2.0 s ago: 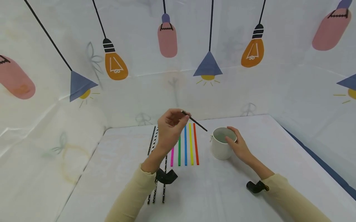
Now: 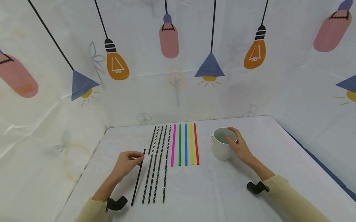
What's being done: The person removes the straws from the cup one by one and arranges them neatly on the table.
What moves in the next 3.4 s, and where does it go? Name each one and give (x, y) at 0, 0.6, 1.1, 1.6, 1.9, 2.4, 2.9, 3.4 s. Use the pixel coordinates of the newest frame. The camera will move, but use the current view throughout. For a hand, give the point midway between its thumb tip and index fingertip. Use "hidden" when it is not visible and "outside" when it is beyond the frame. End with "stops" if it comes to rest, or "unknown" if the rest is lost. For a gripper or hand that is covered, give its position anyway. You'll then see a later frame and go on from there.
left hand: (143, 158) (143, 163) stops

